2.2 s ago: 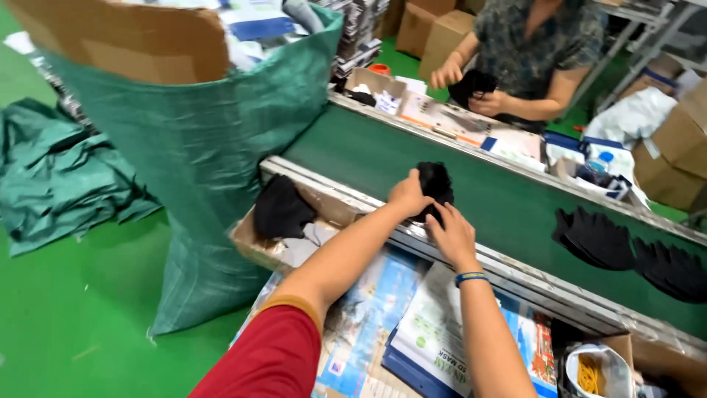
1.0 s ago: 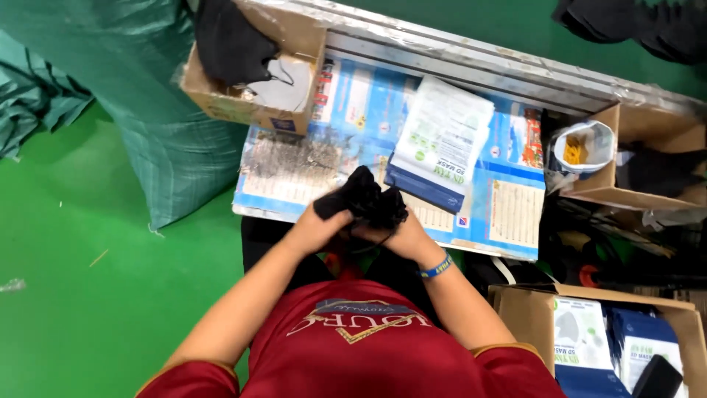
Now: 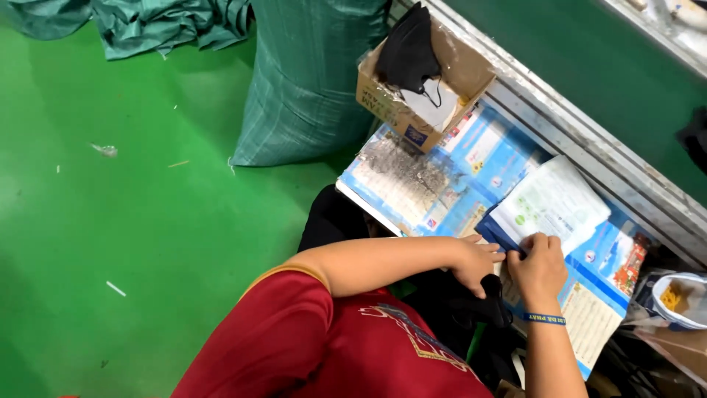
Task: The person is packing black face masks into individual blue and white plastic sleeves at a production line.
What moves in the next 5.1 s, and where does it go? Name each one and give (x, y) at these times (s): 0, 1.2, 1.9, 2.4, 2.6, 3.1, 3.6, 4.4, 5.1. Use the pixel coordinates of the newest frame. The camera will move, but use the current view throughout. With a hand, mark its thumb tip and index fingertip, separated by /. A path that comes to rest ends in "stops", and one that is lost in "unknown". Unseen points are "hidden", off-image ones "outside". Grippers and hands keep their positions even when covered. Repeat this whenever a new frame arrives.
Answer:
bunch of black face masks: (482, 301) (468, 247) (477, 247) hidden hidden hidden hidden hidden hidden
blue and white plastic sleeve: (547, 210) (627, 217) (616, 263) (541, 321) (593, 310) (631, 315) (639, 318) (635, 311) (600, 307)
left hand: (479, 297)/(485, 275) (485, 234)/(482, 224) (481, 261)/(496, 255) (453, 325)/(460, 324) (493, 290)/(505, 269) (504, 295)/(499, 287) (507, 287)/(498, 278) (514, 295)/(515, 287) (511, 286)/(497, 274)
right hand: (517, 249)/(527, 241) (507, 247)/(526, 224) (486, 272)/(504, 245) (476, 314)/(480, 305) (499, 302)/(498, 299) (543, 311)/(543, 315) (557, 314)/(556, 317) (522, 306)/(524, 305) (561, 315)/(556, 312)

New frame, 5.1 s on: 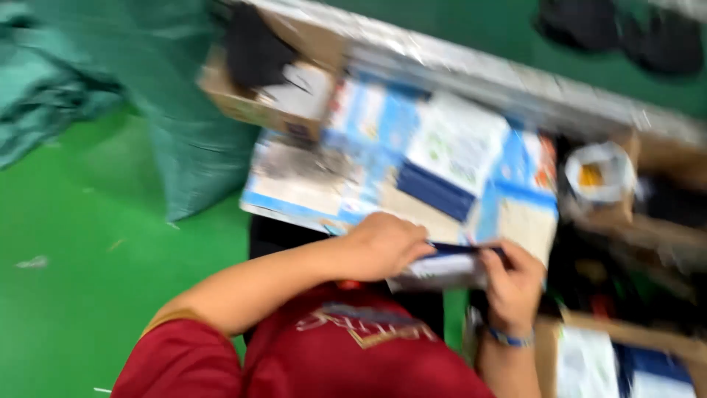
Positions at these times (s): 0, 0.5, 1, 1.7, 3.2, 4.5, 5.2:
bunch of black face masks: (579, 22) (579, 22) outside (392, 181) (408, 249) (413, 249) (388, 210)
blue and white plastic sleeve: (451, 155) (451, 155) (451, 155) (451, 155) (449, 158) (437, 149) (428, 224)
left hand: (428, 248)/(414, 243) outside outside (373, 191)/(373, 120) (405, 248)/(408, 230) (411, 247)/(420, 229) (387, 203)/(402, 185)
right hand: (488, 251)/(484, 249) (525, 59)/(542, 34) (434, 34)/(455, 12) (406, 208)/(403, 179) (434, 202)/(439, 203) (433, 186)/(432, 172) (430, 194)/(424, 182)

